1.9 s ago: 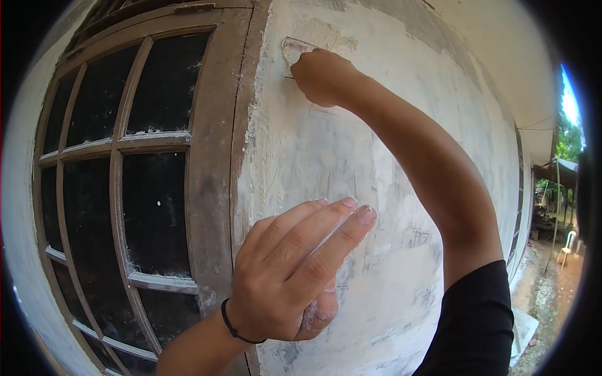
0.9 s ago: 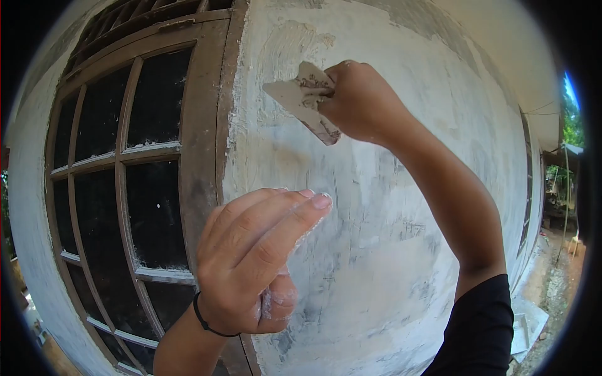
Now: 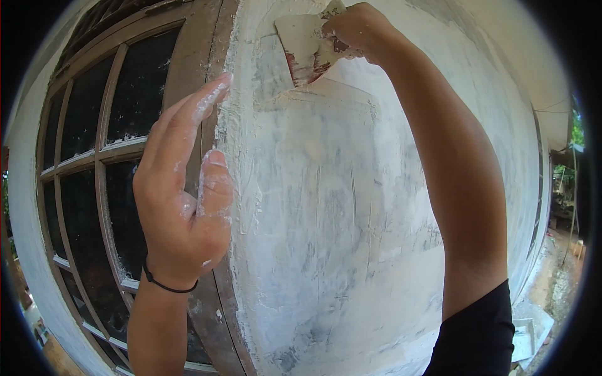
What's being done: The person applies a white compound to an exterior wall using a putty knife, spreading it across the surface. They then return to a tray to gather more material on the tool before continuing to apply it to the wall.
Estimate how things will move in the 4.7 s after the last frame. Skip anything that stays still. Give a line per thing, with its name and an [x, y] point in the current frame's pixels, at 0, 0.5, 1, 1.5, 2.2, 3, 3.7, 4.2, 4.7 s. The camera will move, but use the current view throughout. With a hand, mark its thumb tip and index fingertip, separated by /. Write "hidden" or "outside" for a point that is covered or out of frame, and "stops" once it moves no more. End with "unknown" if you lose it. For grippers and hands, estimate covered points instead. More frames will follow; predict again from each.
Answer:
plaster-covered red putty knife: [310, 45] [297, 31] [355, 40] [373, 16] outside outside outside outside [352, 2]
left hand: [216, 160]/[223, 85] [215, 162]/[227, 90] [232, 164]/[245, 102] [185, 180]/[193, 118] [193, 137]/[207, 86] [243, 124]/[249, 78] [252, 134]/[255, 88] [237, 135]/[244, 89] [220, 150]/[225, 106]
right hand: [323, 28]/[336, 34] [318, 11]/[312, 18] [369, 28]/[379, 35] outside [344, 11]/[338, 18] [366, 1]/outside outside outside outside

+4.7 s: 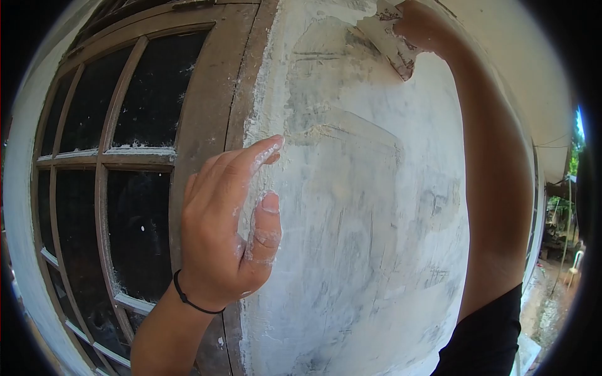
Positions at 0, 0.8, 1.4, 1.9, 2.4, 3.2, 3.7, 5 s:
plaster-covered red putty knife: [390, 38] [371, 41] [319, 72] [410, 95] [371, 23] [318, 30] [339, 190] [326, 352]
left hand: [266, 198]/[270, 143] [240, 219]/[244, 169] [227, 237]/[231, 183] [195, 293]/[205, 227] [193, 324]/[187, 257] [154, 319]/[152, 267] [161, 314]/[166, 272] outside/[254, 362]
right hand: [400, 31]/[399, 25] [383, 30]/[382, 26] [354, 71]/[332, 60] [438, 96]/[428, 83] [388, 21]/[387, 16] [335, 26]/[323, 16] [381, 198]/[355, 172] outside/[326, 372]

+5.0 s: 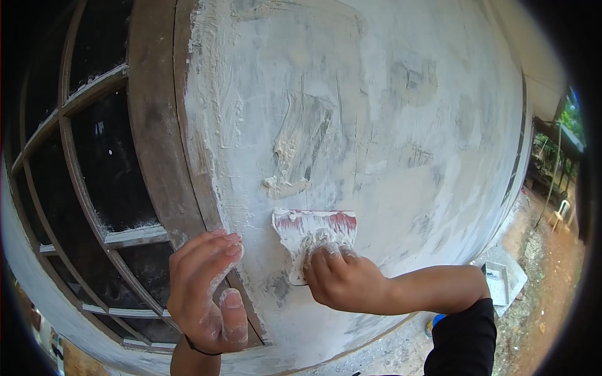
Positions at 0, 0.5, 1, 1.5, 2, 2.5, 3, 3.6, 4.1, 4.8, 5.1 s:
plaster-covered red putty knife: [313, 237] [303, 183] [300, 258] [305, 191] [311, 255] [302, 223] [307, 224] [353, 112] [307, 209] [314, 161] [299, 229]
left hand: [233, 295]/[226, 247] [202, 309]/[201, 259] [208, 280]/[208, 231] [200, 286]/[197, 238] [189, 308]/[183, 251] [198, 297]/[195, 242] [198, 301]/[197, 252] [184, 306]/[182, 253] [191, 299]/[192, 247] [199, 304]/[199, 248] [211, 293]/[211, 242]
right hand: [322, 274]/[317, 261] [308, 224]/[302, 204] [314, 290]/[305, 271] [302, 230]/[298, 212] [326, 293]/[318, 270] [304, 264]/[299, 246] [337, 234]/[324, 225] [388, 123]/[366, 91] [303, 247]/[301, 232] [311, 203]/[312, 186] [299, 265]/[298, 250]

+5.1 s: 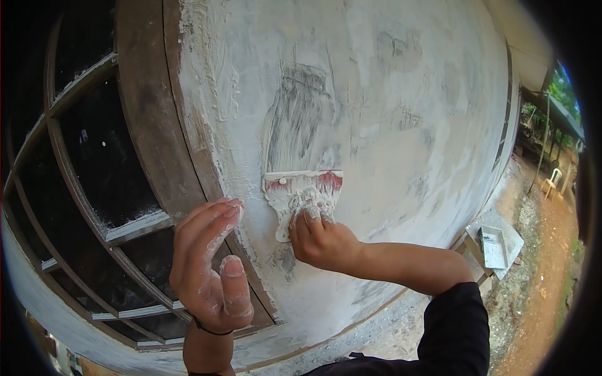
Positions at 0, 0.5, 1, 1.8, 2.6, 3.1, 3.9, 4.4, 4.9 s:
plaster-covered red putty knife: [302, 196] [312, 118] [309, 124] [318, 176] [306, 123] [297, 227] [314, 114] [289, 229] [319, 100]
left hand: [230, 261]/[224, 208] [230, 263]/[225, 208] [213, 254]/[205, 202] [223, 267]/[218, 225] [228, 325]/[212, 266] [246, 304]/[231, 253] [233, 304]/[223, 251] [215, 308]/[205, 260] [217, 310]/[209, 265]
right hand: [306, 233]/[303, 217] [338, 157]/[326, 127] [310, 166]/[305, 142] [326, 216]/[329, 213] [327, 160]/[314, 133] [327, 242]/[318, 231] [323, 154]/[322, 141] [315, 254]/[307, 240] [352, 95]/[343, 78]

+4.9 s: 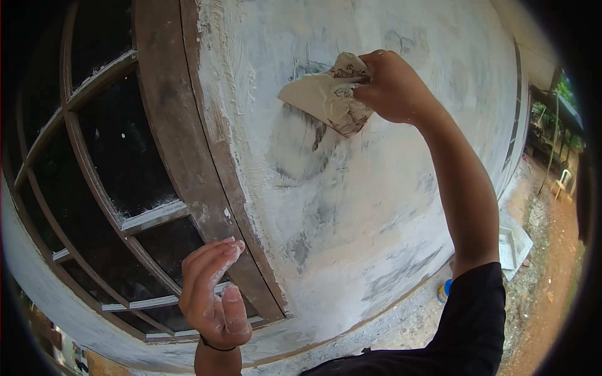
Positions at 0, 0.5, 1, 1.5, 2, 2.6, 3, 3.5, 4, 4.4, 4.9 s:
plaster-covered red putty knife: [331, 96] [327, 133] [301, 201] [331, 70] [327, 125] [336, 61] [325, 109] [314, 200] [345, 55] [320, 159] [317, 154]
left hand: [233, 289]/[226, 247] [247, 281]/[241, 240] [260, 285]/[251, 240] [260, 287]/[248, 236] [257, 284]/[249, 234] [258, 275]/[252, 229] [262, 272]/[257, 230] [258, 270]/[256, 230] [255, 270]/[253, 231] [264, 261]/[264, 233] [264, 277]/[263, 242]
right hand: [361, 91]/[353, 76] [326, 169]/[324, 151] [333, 216]/[318, 206] [363, 57]/[344, 39] [361, 119]/[344, 102] [370, 51]/[349, 26] [338, 144]/[335, 131] [338, 225]/[333, 215] [377, 60]/[362, 36] [318, 196]/[316, 184] [345, 143]/[329, 131]

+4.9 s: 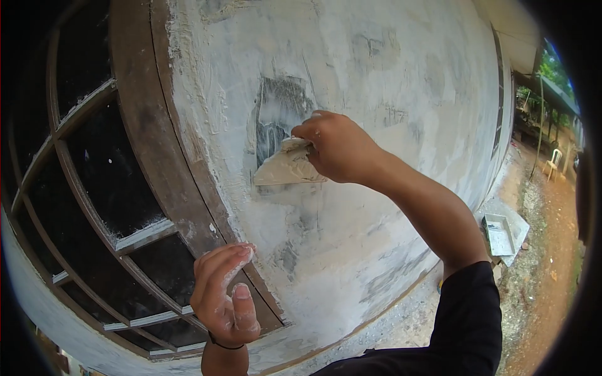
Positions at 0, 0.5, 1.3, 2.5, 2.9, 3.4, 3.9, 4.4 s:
plaster-covered red putty knife: [291, 164] [304, 65] [288, 264] [263, 180] [300, 94] [297, 245] [284, 83] [286, 162]
left hand: [242, 284]/[240, 253] [219, 294]/[217, 261] [229, 304]/[233, 281] outside outside outside outside outside
right hand: [317, 151]/[301, 141] [333, 64]/[319, 46] [309, 280]/[304, 275] [257, 218]/[256, 211] [318, 135]/[314, 120] [307, 265]/[307, 258] [310, 64]/[287, 53] [288, 201]/[286, 191]

